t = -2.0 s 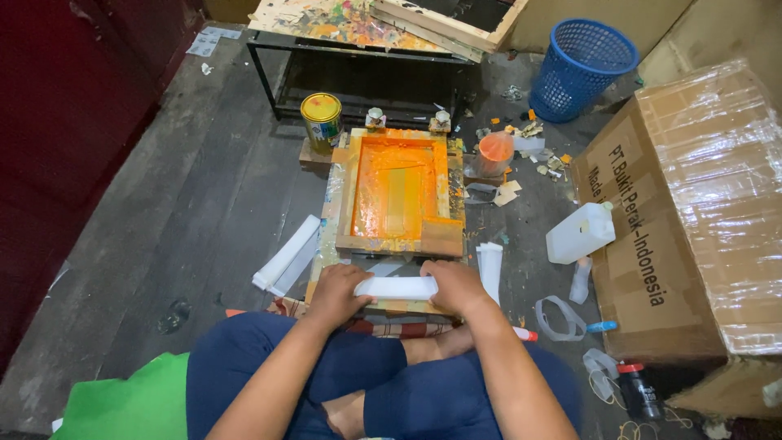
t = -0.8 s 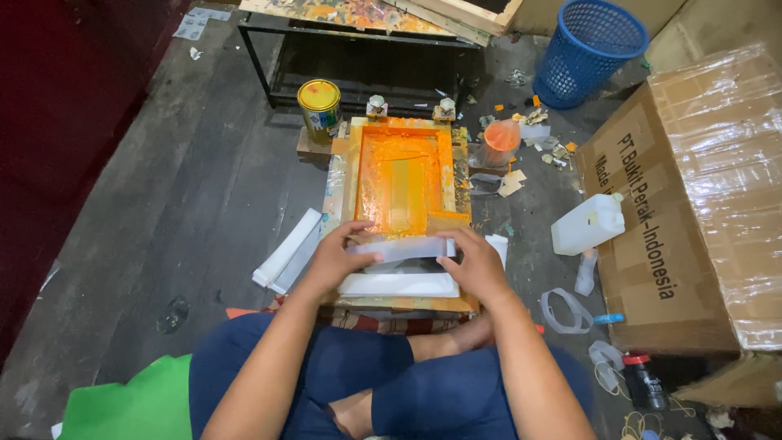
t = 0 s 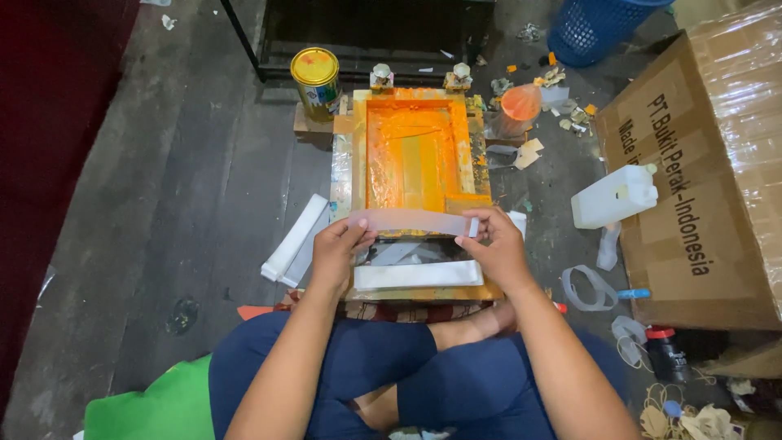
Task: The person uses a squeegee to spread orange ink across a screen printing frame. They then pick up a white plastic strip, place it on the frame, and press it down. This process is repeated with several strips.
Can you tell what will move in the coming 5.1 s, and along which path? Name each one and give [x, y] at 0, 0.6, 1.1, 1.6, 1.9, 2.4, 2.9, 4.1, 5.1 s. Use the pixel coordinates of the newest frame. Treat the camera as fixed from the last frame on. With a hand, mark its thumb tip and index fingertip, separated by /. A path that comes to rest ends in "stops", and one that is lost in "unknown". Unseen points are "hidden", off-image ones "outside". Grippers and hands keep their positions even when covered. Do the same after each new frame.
translucent white plastic strip: [413, 220] [426, 227] [471, 246] [442, 236] [416, 227] [400, 225] [387, 235] [379, 241] [411, 227]
left hand: [364, 222]/[366, 220] [373, 229]/[375, 229] [423, 260]/[420, 264] [388, 238]/[395, 236] [360, 228]/[369, 232] [348, 222]/[355, 228] [403, 240]/[405, 231] [394, 233]/[406, 226] [364, 222]/[364, 219]
right hand: [460, 241]/[467, 214] [455, 244]/[456, 230] [433, 254]/[434, 265] [454, 235]/[455, 249] [466, 228]/[464, 237] [461, 232]/[456, 226] [444, 243]/[440, 233] [434, 249]/[433, 251] [472, 227]/[473, 224]

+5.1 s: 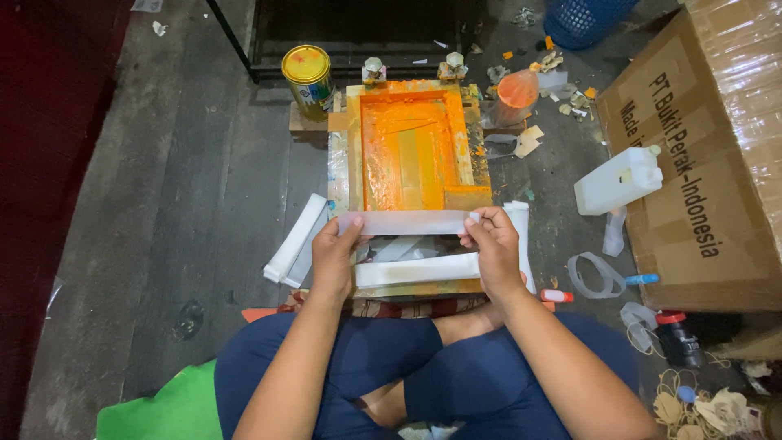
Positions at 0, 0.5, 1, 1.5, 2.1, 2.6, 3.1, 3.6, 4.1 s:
translucent white plastic strip: [408, 222] [408, 220] [405, 217] [405, 219] [400, 221] [407, 237] [390, 231] [391, 246] [384, 235]
left hand: [360, 220]/[360, 217] [354, 219]/[350, 213] [345, 223]/[347, 214] [343, 236]/[345, 210] [346, 223]/[330, 207] [395, 240]/[386, 216] [362, 223]/[359, 205] [414, 254]/[411, 238] [384, 231]/[377, 220]
right hand: [470, 220]/[471, 217] [471, 221]/[470, 218] [474, 221]/[473, 217] [465, 223]/[467, 220] [452, 230]/[458, 219] [447, 237]/[452, 233] [445, 236]/[450, 231] [421, 261]/[421, 239] [434, 250]/[433, 236]

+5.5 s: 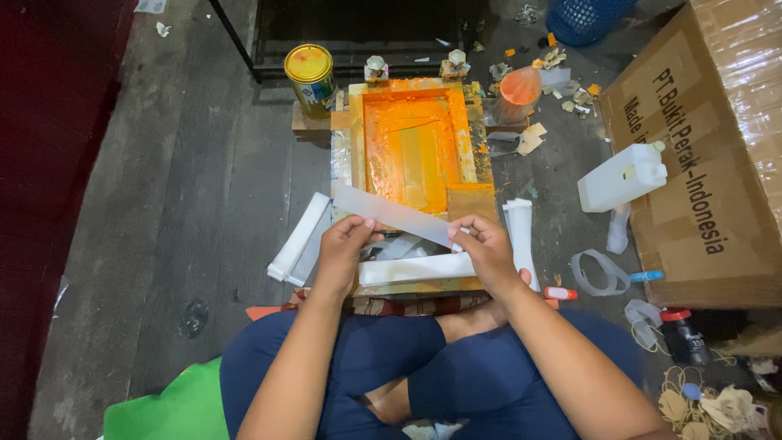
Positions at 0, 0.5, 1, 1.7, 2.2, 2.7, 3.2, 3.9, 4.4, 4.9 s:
translucent white plastic strip: [396, 215] [395, 234] [407, 234] [402, 223] [405, 245] [404, 282] [411, 206] [414, 197] [414, 196] [412, 190]
wooden screen printing frame with orange ink: [413, 154] [413, 154] [413, 154] [406, 156] [407, 153] [409, 123] stops
wooden squeegee: [472, 203] [472, 203] [472, 203] [472, 203] [472, 203] [484, 142] [482, 127] stops
left hand: [371, 221]/[373, 223] [373, 221]/[375, 219] [398, 234]/[398, 228] [393, 245]/[396, 230] [391, 263]/[397, 252] [386, 290]/[392, 284] [392, 233]/[394, 218] [429, 253]/[422, 227] [429, 254]/[421, 227] [422, 224]/[424, 207]
right hand: [451, 231]/[448, 227] [425, 279]/[425, 281] [417, 281]/[424, 286] [445, 244]/[432, 195] [450, 232]/[440, 190] [463, 176]/[474, 144] [462, 164]/[477, 127] [462, 164]/[475, 128] [461, 164]/[475, 129] [460, 169]/[474, 136]

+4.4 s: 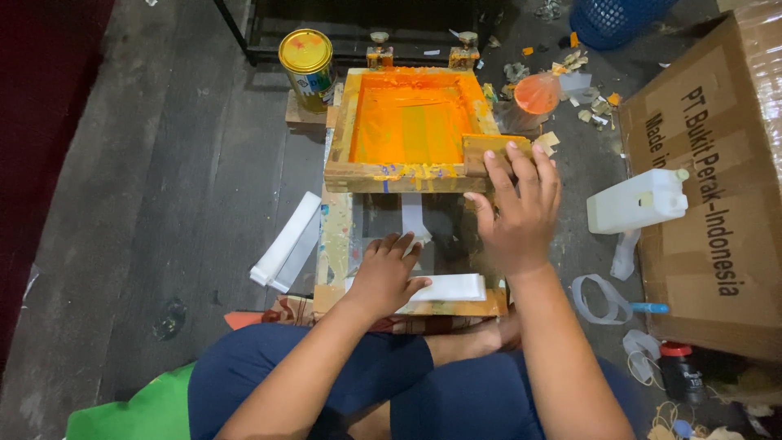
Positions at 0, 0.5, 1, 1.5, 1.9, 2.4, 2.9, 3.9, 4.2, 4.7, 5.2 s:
wooden screen printing frame with orange ink: [411, 127] [411, 129] [411, 139] [412, 162] stops
wooden squeegee: [495, 154] [493, 158] [487, 177] [466, 221] [467, 225] [416, 161] [413, 208] [406, 176] [407, 199] [408, 179] [409, 191]
left hand: [425, 280]/[419, 248] [420, 255]/[423, 238] [373, 220]/[319, 184] [378, 252]/[339, 204] [374, 253]/[346, 206] [374, 212]/[349, 176] [366, 268]/[353, 223] [373, 236]/[354, 194] [374, 266]/[357, 223] [376, 255]/[352, 203] [378, 256]/[356, 203]
right hand: [468, 191]/[488, 155] [467, 195]/[486, 162] [464, 212]/[481, 177] [455, 252]/[450, 200] [455, 240]/[450, 209] [420, 170]/[402, 151] [422, 223]/[401, 198] [411, 196]/[401, 169] [412, 220]/[404, 189] [416, 190]/[410, 191] [415, 206]/[408, 198]

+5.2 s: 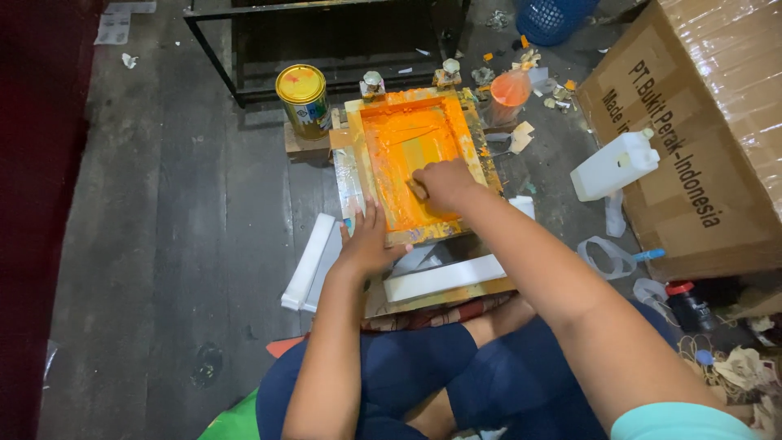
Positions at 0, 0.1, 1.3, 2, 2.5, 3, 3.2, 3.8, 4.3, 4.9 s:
wooden squeegee: [424, 187] [424, 193] [413, 186] [424, 192] [416, 178] [430, 210] [428, 206] [415, 178] [433, 218] [416, 165]
left hand: [412, 248]/[379, 206] [412, 256]/[382, 215] [408, 258]/[378, 215] [416, 266]/[385, 229] [406, 245]/[378, 202] [411, 271]/[387, 235] [411, 268]/[386, 229] [407, 225]/[377, 192] [411, 266]/[385, 229] [408, 227]/[381, 192]
right hand: [433, 199]/[425, 193] [435, 206]/[424, 193] [422, 201]/[408, 175] [438, 195]/[433, 195] [431, 189]/[417, 176] [444, 220]/[434, 211] [444, 211]/[438, 212] [429, 188]/[408, 169] [446, 228]/[430, 211] [430, 172]/[412, 160]

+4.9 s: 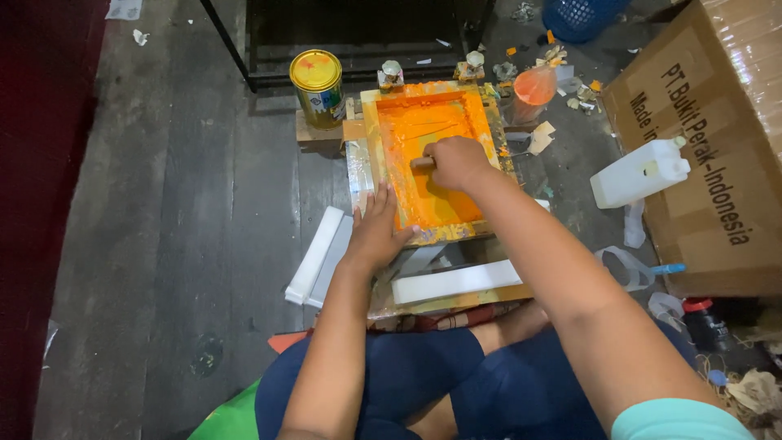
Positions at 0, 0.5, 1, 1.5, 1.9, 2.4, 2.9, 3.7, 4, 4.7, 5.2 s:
translucent white plastic strip: hidden hidden hidden hidden [463, 234] [461, 217] [478, 230] [486, 248] [480, 219] [509, 224] [480, 215]
wooden screen printing frame with orange ink: [431, 161] [431, 161] [431, 161] [437, 163] [443, 150] [454, 137] [465, 142] [451, 169] [457, 161] stops
wooden squeegee: [430, 163] [440, 204] [523, 212] [531, 209] [572, 182] [614, 159] [623, 171] [544, 214] [560, 201] stops
left hand: [419, 228]/[392, 189] [416, 262]/[393, 217] [413, 256]/[395, 201] [414, 253]/[398, 201] [421, 233]/[366, 202] [454, 252]/[452, 232] [440, 266]/[443, 258] [419, 252]/[413, 247] [421, 239]/[415, 238] [438, 241]/[436, 248] [408, 232]/[410, 239]
right hand: [444, 170]/[426, 157] [455, 220]/[434, 193] [535, 226]/[510, 195] [500, 241]/[488, 196] [511, 218]/[516, 183] [521, 196]/[544, 158] [520, 203]/[540, 170] [502, 236]/[500, 199] [461, 258]/[466, 195] [482, 228]/[488, 244] [506, 207]/[509, 219]

